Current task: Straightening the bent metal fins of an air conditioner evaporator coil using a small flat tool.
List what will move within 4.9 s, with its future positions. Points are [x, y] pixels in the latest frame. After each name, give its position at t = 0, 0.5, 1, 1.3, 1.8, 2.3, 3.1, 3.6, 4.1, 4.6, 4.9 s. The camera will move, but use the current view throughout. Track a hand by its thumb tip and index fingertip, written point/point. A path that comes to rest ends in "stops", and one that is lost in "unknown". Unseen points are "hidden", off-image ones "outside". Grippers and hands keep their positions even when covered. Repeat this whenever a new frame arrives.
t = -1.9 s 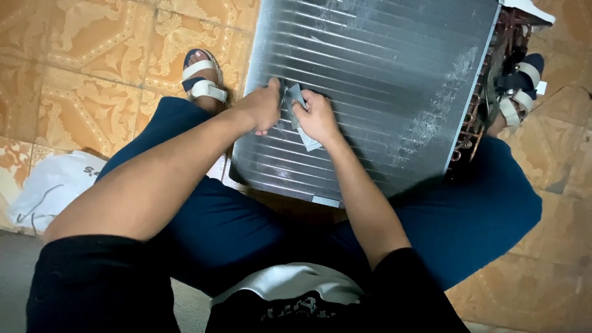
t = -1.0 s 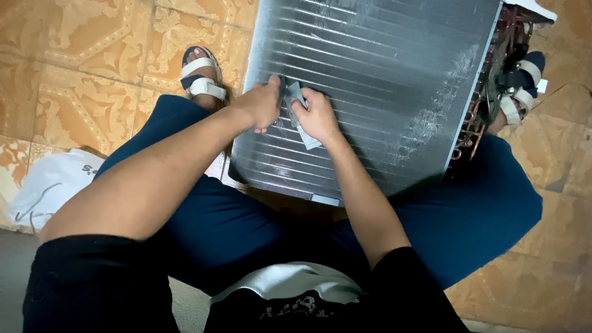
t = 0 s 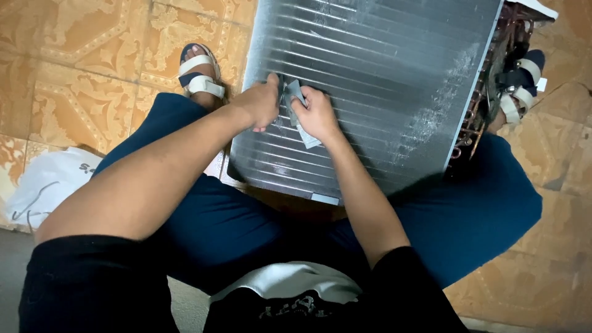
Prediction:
right hand: [293, 100]/[297, 110] [292, 101]/[298, 109] [293, 99]/[298, 108] [294, 100]/[297, 108] [293, 96]/[291, 104] [295, 102]/[299, 111] [300, 92]/[296, 95] [297, 105]/[299, 114] [298, 102]/[294, 105] stops

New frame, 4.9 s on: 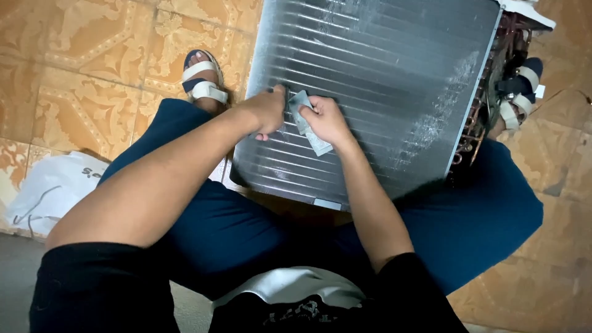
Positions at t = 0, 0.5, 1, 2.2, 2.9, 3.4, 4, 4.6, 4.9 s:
left hand: [275, 113]/[277, 98] [273, 114]/[275, 93] [274, 117]/[274, 94] [270, 116]/[273, 101] [271, 118]/[273, 105] [271, 116]/[271, 97] [272, 117]/[274, 99] [269, 99]/[272, 83] [271, 115]/[274, 97]
right hand: [301, 110]/[298, 113] [298, 111]/[299, 118] [297, 113]/[300, 121] [295, 115]/[305, 124] [294, 113]/[299, 120] [303, 103]/[302, 110] [293, 109]/[299, 119] [291, 109]/[295, 114] [291, 110]/[296, 114]

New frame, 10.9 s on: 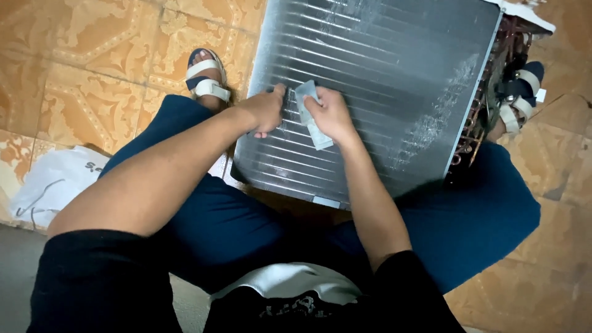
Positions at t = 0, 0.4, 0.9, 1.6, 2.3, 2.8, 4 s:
flat grey metal plate tool: [313, 115] [307, 122] [304, 124] [310, 120] [303, 125] [310, 111] [294, 125]
right hand: [305, 98]/[303, 101] [298, 108]/[298, 115] [295, 111]/[300, 115] [304, 107]/[302, 109] [293, 112]/[300, 117] [305, 94]/[302, 97] [291, 109]/[294, 116]

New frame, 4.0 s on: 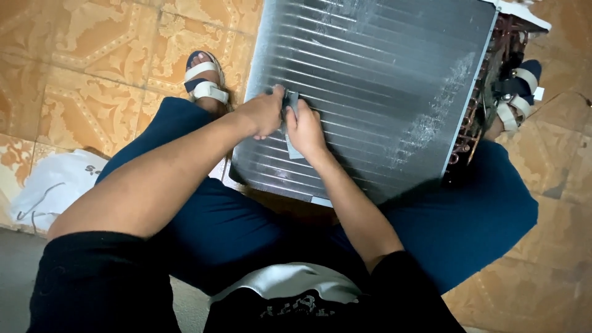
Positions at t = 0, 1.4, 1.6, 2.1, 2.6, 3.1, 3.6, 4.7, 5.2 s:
flat grey metal plate tool: [292, 125] [295, 125] [293, 126] [294, 125] [296, 127] [297, 127] [295, 125] [343, 84] [342, 91]
flat grey metal strip tool: [283, 102] [285, 98] [285, 96] [286, 97] [285, 99] [287, 97] [288, 97] [259, 82] [272, 103]
left hand: [274, 113]/[277, 97] [276, 110]/[277, 97] [277, 111]/[278, 95] [276, 111]/[278, 98] [275, 111]/[278, 96] [276, 110]/[278, 96] [279, 112]/[280, 99] [251, 98]/[244, 72] [264, 116]/[293, 105]
right hand: [289, 109]/[293, 115] [296, 107]/[297, 114] [293, 110]/[295, 116] [291, 110]/[296, 117] [292, 110]/[299, 118] [293, 108]/[298, 114] [294, 109]/[298, 115] [339, 86]/[352, 84] [338, 87]/[350, 88]

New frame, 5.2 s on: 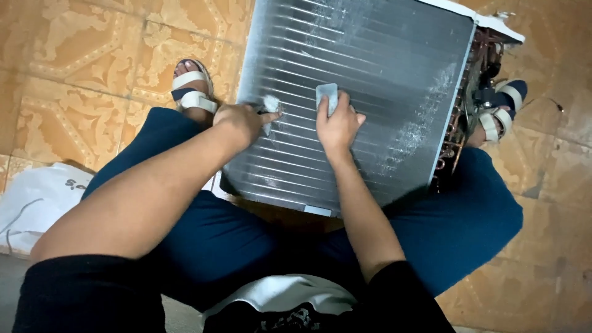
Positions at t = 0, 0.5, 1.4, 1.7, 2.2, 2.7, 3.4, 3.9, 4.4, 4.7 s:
flat grey metal plate tool: [327, 100] [320, 101] [409, 165] [408, 168] [420, 158] [434, 163] [434, 155] [431, 134] [427, 149] [424, 150]
flat grey metal strip tool: [258, 113] [263, 110] hidden hidden [349, 163] [346, 162] [368, 150] stops
left hand: [250, 127]/[279, 114] [246, 121]/[277, 106] [350, 162]/[367, 146] [363, 169]/[374, 151] [361, 156]/[356, 151] [360, 156]/[354, 149] [366, 156]/[367, 150] [348, 147]/[359, 139] [346, 152]/[362, 137] [346, 152]/[363, 142]
right hand: [323, 97]/[335, 96] [316, 99]/[330, 94] [405, 172]/[409, 161] [406, 174]/[409, 162] [417, 168]/[423, 154] [435, 175]/[443, 160] [435, 163]/[434, 157] [429, 151]/[435, 126] [428, 162]/[432, 142] [425, 168]/[428, 143]

